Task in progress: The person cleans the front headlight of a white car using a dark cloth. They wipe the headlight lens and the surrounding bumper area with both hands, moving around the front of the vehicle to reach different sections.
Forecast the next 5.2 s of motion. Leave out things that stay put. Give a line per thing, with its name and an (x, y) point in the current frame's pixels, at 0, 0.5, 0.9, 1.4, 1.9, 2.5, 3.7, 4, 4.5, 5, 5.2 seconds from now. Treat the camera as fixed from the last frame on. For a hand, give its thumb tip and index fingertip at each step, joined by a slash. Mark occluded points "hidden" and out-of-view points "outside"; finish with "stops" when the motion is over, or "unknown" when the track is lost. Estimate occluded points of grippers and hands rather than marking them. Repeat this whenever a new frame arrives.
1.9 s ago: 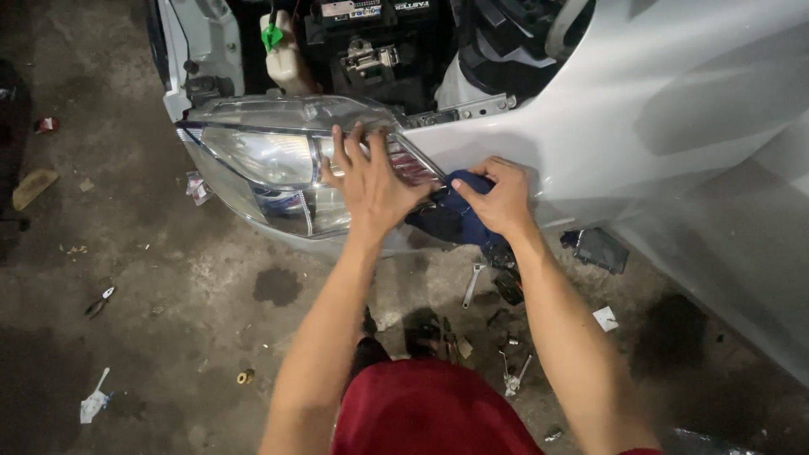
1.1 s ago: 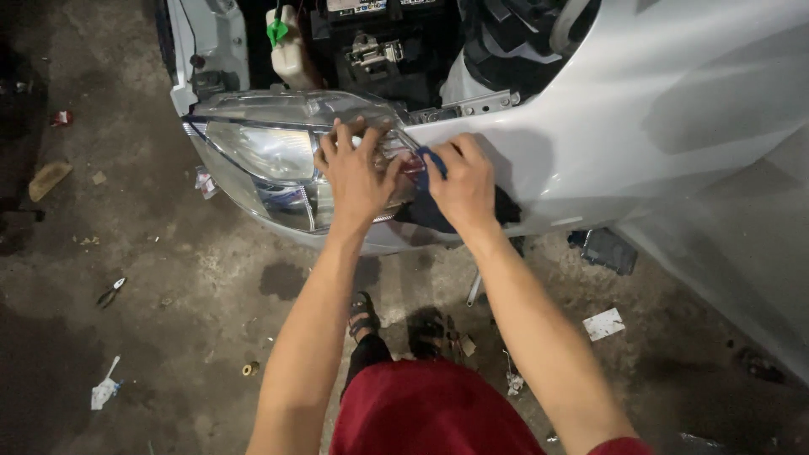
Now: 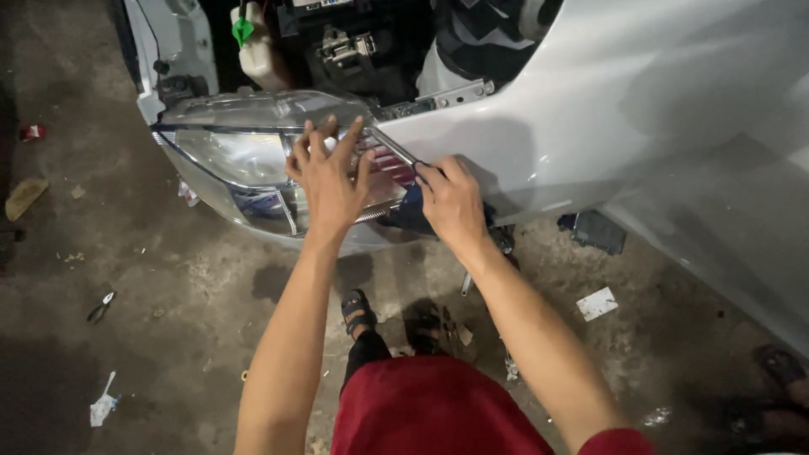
dark blue cloth: (423, 209) (451, 214) (460, 221) (435, 214) (436, 212) (418, 234) (450, 212) (434, 211) (394, 195) (292, 179) (272, 184)
left hand: (371, 155)/(361, 124) (369, 153)/(359, 123) (389, 169)/(358, 121) (390, 170)/(357, 123) (438, 215)/(428, 206) (396, 213)/(390, 205) (369, 166)/(371, 137) (370, 167)/(371, 137) (343, 174)/(343, 133) (219, 196)/(211, 153) (195, 213)/(191, 169)
right hand: (420, 175)/(418, 169) (447, 190)/(447, 179) (440, 199)/(436, 193) (418, 187)/(419, 180) (448, 164)/(453, 161) (437, 212)/(436, 203) (461, 170)/(484, 170) (423, 214)/(417, 192) (374, 156)/(368, 151) (234, 143)/(238, 123) (215, 150)/(220, 128)

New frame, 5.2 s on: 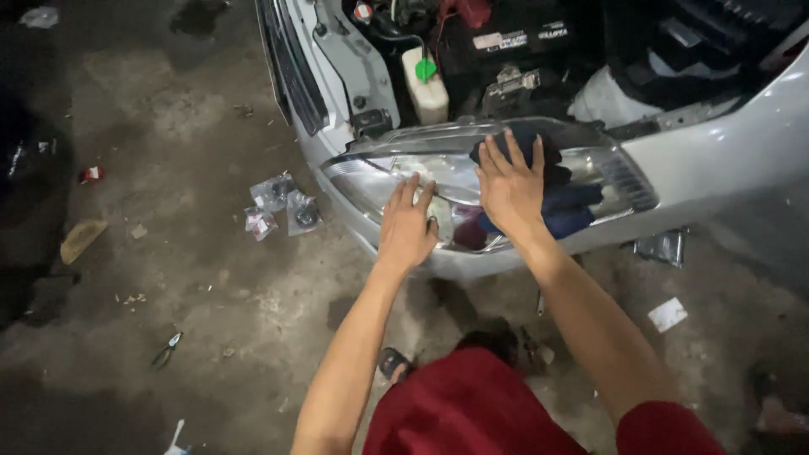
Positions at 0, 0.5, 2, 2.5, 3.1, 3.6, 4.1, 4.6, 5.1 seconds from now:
dark blue cloth: (537, 192) (458, 196) (475, 198) (461, 186) (429, 184) (458, 178) (458, 187) (466, 187) (491, 197)
left hand: (433, 225)/(431, 185) (370, 231)/(373, 194) (430, 196)/(476, 147) (425, 178)/(458, 144) (404, 153)/(435, 125) (384, 186)/(425, 149) (383, 186)/(426, 150) (382, 189)/(425, 150) (384, 196)/(427, 152)
right hand: (478, 165)/(481, 145) (398, 173)/(398, 150) (457, 168)/(474, 146) (463, 157)/(483, 137) (416, 159)/(441, 139) (478, 149)/(504, 141) (503, 177)/(506, 186) (493, 164)/(522, 161) (545, 172)/(543, 186)

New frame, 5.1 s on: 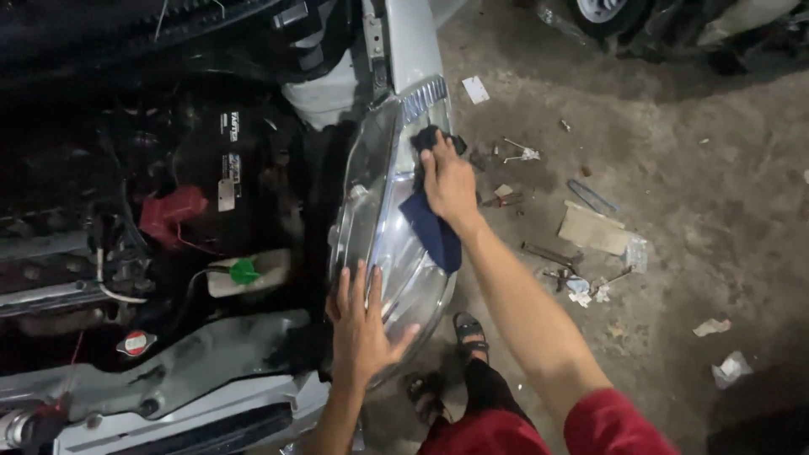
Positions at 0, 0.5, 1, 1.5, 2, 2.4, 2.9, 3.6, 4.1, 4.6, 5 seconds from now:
dark blue cloth: (434, 209) (438, 186) (433, 275) (440, 251) (450, 262) (443, 245) (443, 256) (449, 259) (451, 253) (450, 250) (451, 263)
left hand: (418, 324)/(377, 269) (416, 324)/(375, 269) (415, 331)/(376, 272) (415, 330)/(377, 269) (418, 328)/(374, 267) (418, 326)/(376, 266) (415, 339)/(377, 272) stops
right hand: (425, 152)/(429, 157) (425, 133)/(434, 147) (418, 273)/(421, 245) (421, 238)/(428, 217) (421, 259)/(438, 228) (413, 247)/(430, 211) (406, 267)/(430, 231) (413, 275)/(436, 241) (419, 253)/(439, 222) (417, 258)/(442, 224) (420, 278)/(445, 242)

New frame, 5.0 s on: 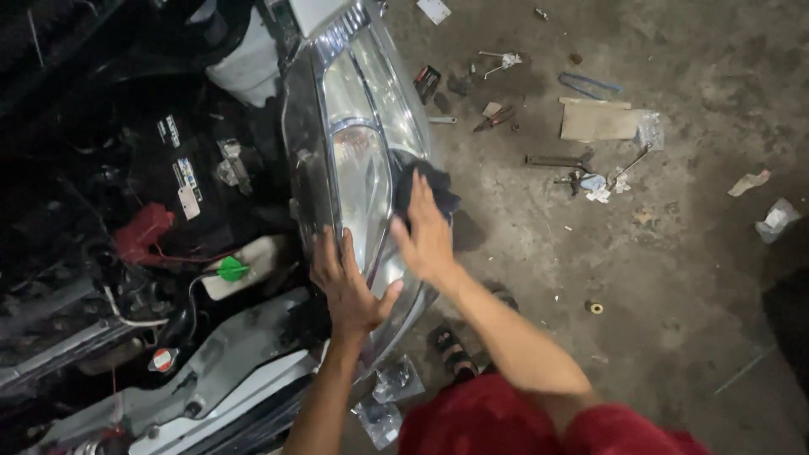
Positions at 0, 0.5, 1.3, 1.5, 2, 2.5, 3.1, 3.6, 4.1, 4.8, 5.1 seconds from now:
dark blue cloth: (423, 200) (436, 209) (415, 198) (405, 223) (398, 240) (389, 278) (388, 291) (395, 263) (405, 224) (419, 202) (417, 205)
left hand: (405, 285)/(346, 231) (405, 287)/(343, 232) (378, 295)/(327, 241) (372, 310)/(325, 239) (345, 314)/(312, 251) (316, 272)/(323, 217) (349, 262)/(335, 206) (353, 276)/(332, 206) (358, 278)/(333, 209) (365, 278)/(333, 206) (367, 280)/(332, 207)
right hand: (396, 224)/(412, 180) (422, 214)/(427, 188) (372, 270)/(374, 217) (367, 299)/(365, 249) (373, 292)/(369, 256) (349, 349)/(347, 308) (351, 353)/(352, 312) (355, 315)/(367, 290) (385, 200)/(399, 191) (384, 224)/(401, 212) (389, 234)/(397, 202)

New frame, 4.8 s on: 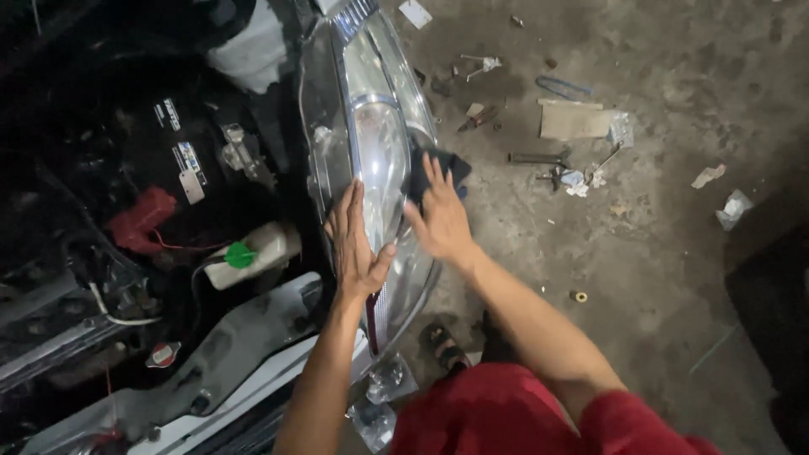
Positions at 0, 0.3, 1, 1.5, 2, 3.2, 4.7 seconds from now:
dark blue cloth: (437, 183) (436, 185) (427, 176) (429, 180) (437, 195) (407, 289) (390, 189)
left hand: (399, 252)/(359, 183) (402, 253)/(360, 183) (401, 255)/(360, 185) (402, 258)/(361, 187) (401, 256)/(359, 183) (322, 229)/(345, 183) (324, 257)/(313, 188)
right hand: (404, 205)/(418, 195) (410, 215)/(414, 184) (409, 160)/(420, 154) (401, 209)/(406, 175) (406, 240)/(417, 198) (363, 337)/(355, 320) (333, 150)/(344, 148)

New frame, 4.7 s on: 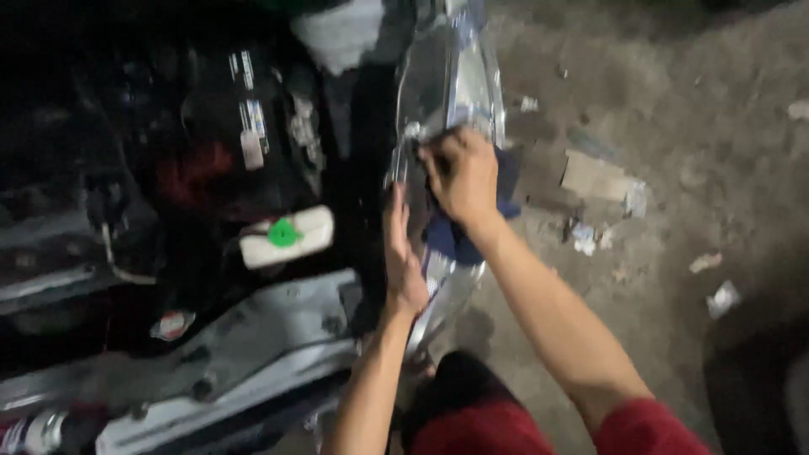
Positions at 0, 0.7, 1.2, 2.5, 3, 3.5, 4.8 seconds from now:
dark blue cloth: (468, 209) (456, 245) (437, 318) (467, 197) (467, 121) (486, 83) (502, 215)
left hand: (410, 264)/(397, 188) (371, 240)/(394, 182) (375, 219)/(404, 175) (406, 241)/(405, 183) (477, 261)/(430, 201) (456, 163)/(420, 106) (496, 230)/(467, 179)
right hand: (422, 155)/(432, 157) (410, 272)/(407, 258) (407, 378)/(396, 355) (432, 167)/(436, 128) (460, 58)/(457, 32) (484, 27)/(478, 30) (516, 193)/(509, 188)

